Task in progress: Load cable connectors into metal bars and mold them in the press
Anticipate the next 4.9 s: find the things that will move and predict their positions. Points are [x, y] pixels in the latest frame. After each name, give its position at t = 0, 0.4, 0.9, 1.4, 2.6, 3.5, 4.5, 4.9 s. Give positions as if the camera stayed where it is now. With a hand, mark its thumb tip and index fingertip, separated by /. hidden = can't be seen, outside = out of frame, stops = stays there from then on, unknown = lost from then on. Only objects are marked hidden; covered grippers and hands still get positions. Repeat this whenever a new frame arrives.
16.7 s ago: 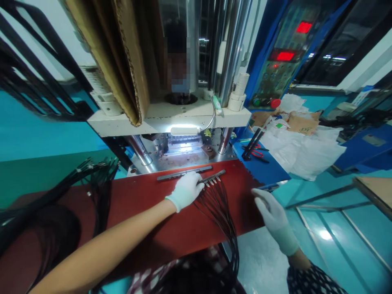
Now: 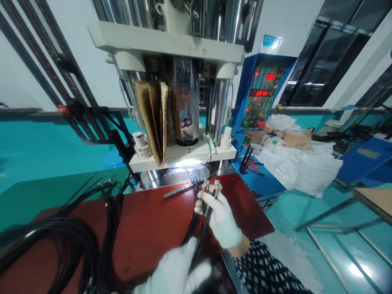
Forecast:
slotted metal bar: [183, 189] [185, 185] [161, 201] [174, 200] stops
black cable bundle with connectors: [200, 241] [199, 247] [188, 258] [182, 261] [183, 257] [182, 259] [183, 259] [184, 262]
left hand: [195, 251]/[193, 237] [184, 188]/[182, 188] [155, 200]/[157, 216] [175, 197]/[178, 211] [174, 199]/[173, 211] [175, 199]/[174, 211] [174, 201]/[174, 213] [178, 205]/[174, 213]
right hand: [203, 192]/[203, 190] [199, 190]/[199, 196] [186, 199]/[185, 209] [169, 223]/[171, 232] [183, 214]/[177, 218] [171, 222]/[177, 229] [174, 216]/[177, 226] [175, 217]/[182, 227]

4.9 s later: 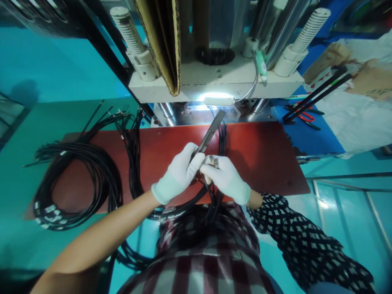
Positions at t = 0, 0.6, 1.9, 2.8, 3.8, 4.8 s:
slotted metal bar: [201, 149] [197, 152] [194, 151] [196, 158] [198, 157] [192, 158]
left hand: [203, 154]/[198, 161] [198, 152]/[194, 163] [193, 156]/[192, 165] [195, 159]/[195, 168] [200, 162]/[195, 169] [191, 163]/[193, 170]
right hand: [200, 166]/[208, 179] [211, 160]/[209, 155] [213, 167]/[210, 163] [208, 162]/[213, 169] [204, 163]/[206, 165] [218, 159]/[216, 157]

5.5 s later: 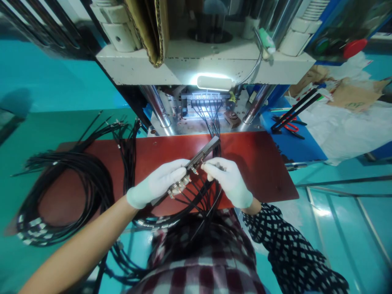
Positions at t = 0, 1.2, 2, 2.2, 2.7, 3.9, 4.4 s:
slotted metal bar: [187, 168] [181, 166] [187, 175] [186, 175] [187, 177] [177, 162] [168, 144]
black cable bundle with connectors: [200, 226] [195, 228] [199, 232] [200, 232] [201, 232] [198, 242] [191, 256]
left hand: [187, 171]/[195, 168] [178, 172]/[186, 153] [183, 182]/[196, 165] [183, 181]/[196, 165] [187, 184]/[198, 164] [174, 165]/[185, 146] [159, 156]/[178, 135]
right hand: [204, 165]/[202, 169] [207, 179]/[209, 172] [203, 174]/[204, 184] [202, 174]/[204, 184] [202, 174]/[204, 183] [201, 201]/[204, 185] [203, 206]/[207, 202]

